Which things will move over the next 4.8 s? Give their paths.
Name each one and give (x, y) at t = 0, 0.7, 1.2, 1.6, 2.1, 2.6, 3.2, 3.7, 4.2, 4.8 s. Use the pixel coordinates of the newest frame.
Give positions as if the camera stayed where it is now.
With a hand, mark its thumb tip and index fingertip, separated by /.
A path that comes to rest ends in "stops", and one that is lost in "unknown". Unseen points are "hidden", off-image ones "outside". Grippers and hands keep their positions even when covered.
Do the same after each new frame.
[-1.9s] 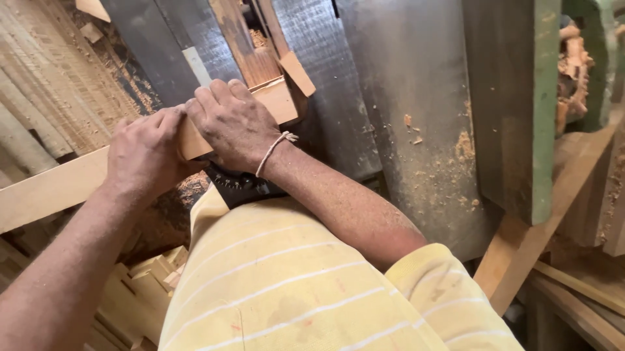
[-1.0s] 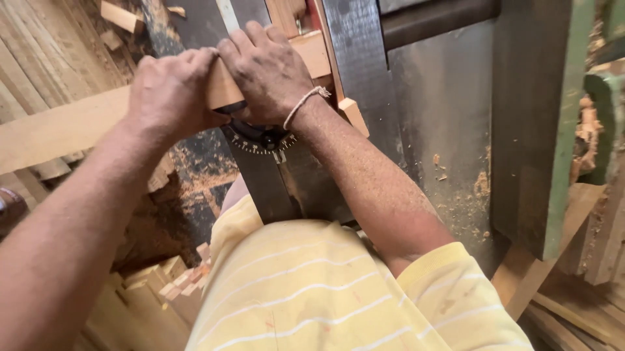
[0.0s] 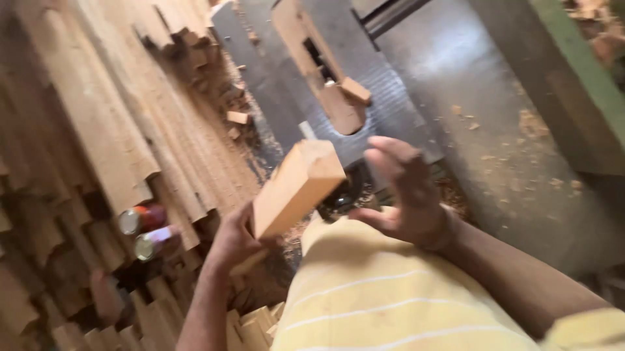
long pale wooden beam: (275, 210) (304, 279) (169, 307) outside (161, 305) (164, 302) (250, 205) (267, 195) (272, 175) (271, 158)
black miter gauge with metal bar: (342, 195) (342, 195) (342, 195) (342, 195) (342, 195) (342, 195) (342, 195) hidden hidden (309, 182)
left hand: (284, 243)/(268, 200) (308, 301)/(310, 253) (174, 322)/(211, 279) (62, 346)/(65, 274) outside outside/(120, 311) (257, 240)/(247, 192) (300, 213)/(290, 169) (309, 189)/(291, 153) (297, 181)/(285, 136)
right hand: (341, 220)/(363, 155) (338, 272)/(327, 219) (365, 250)/(356, 225) (352, 192)/(336, 168) (365, 224)/(343, 193) (342, 251)/(336, 215) (336, 235)/(334, 207) (306, 180)/(292, 154) (301, 173)/(296, 151) (295, 144)/(293, 134)

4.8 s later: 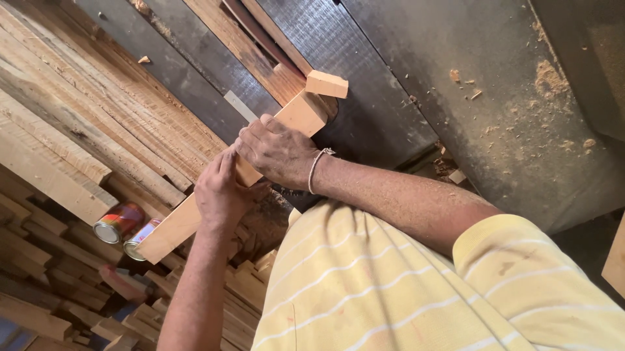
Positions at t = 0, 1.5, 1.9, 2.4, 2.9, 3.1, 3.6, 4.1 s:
long pale wooden beam: (229, 177) (217, 161) (208, 147) (185, 125) (224, 184) (233, 214) (188, 213) outside
black miter gauge with metal bar: (285, 195) (273, 173) (265, 162) (250, 141) (297, 186) (305, 203) (312, 187) (312, 187)
left hand: (270, 187)/(238, 140) (253, 174)/(219, 124) (244, 162)/(208, 109) (226, 141)/(184, 87) (264, 178)/(233, 138) (280, 197)/(255, 159) (219, 240)/(172, 207) outside
right hand: (254, 155)/(247, 141) (234, 135)/(231, 122) (224, 121)/(220, 108) (206, 94)/(202, 82) (258, 173)/(243, 138) (282, 200)/(266, 172) (348, 105)/(353, 78) (343, 277)/(336, 245)

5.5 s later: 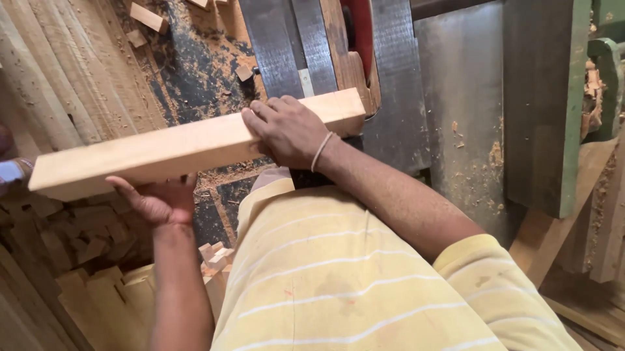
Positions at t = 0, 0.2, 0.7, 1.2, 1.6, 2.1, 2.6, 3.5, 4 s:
long pale wooden beam: (200, 144) (203, 143) (226, 153) (236, 136) (239, 135) (245, 131) (246, 125) (249, 124) (250, 120)
left hand: (115, 173)/(143, 148) (133, 164)/(149, 144) (66, 204)/(108, 178) unknown
right hand: (252, 148)/(250, 110) (257, 143)/(275, 128) (290, 168)/(288, 113) (299, 145)/(300, 100) (310, 137)/(307, 100) (315, 136)/(314, 99) (312, 132)/(316, 92) stops

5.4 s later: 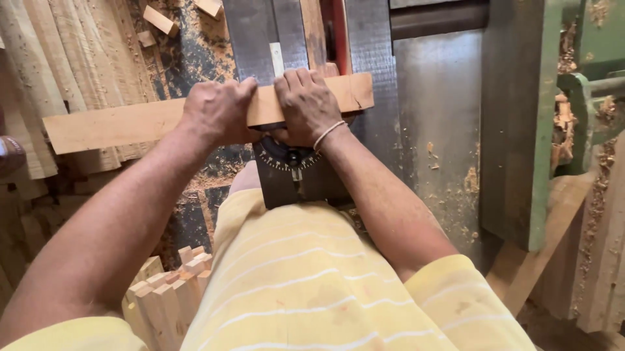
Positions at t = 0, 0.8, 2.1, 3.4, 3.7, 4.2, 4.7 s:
long pale wooden beam: (210, 113) (204, 97) (200, 69) (234, 125) (267, 169) (199, 279) (174, 309)
black miter gauge with metal bar: (288, 152) (285, 137) (280, 115) (284, 164) (297, 217) stops
left hand: (264, 128)/(243, 96) (259, 115)/(240, 77) (255, 93)/(229, 52) (263, 149)/(243, 107) (251, 196)/(240, 144) (205, 302)/(207, 249) (186, 342)/(170, 284)
right hand: (272, 127)/(283, 86) (273, 110)/(281, 67) (267, 86)/(275, 35) (280, 140)/(286, 103) (292, 221)/(311, 176) (355, 257)/(369, 238) (350, 180)/(370, 181)

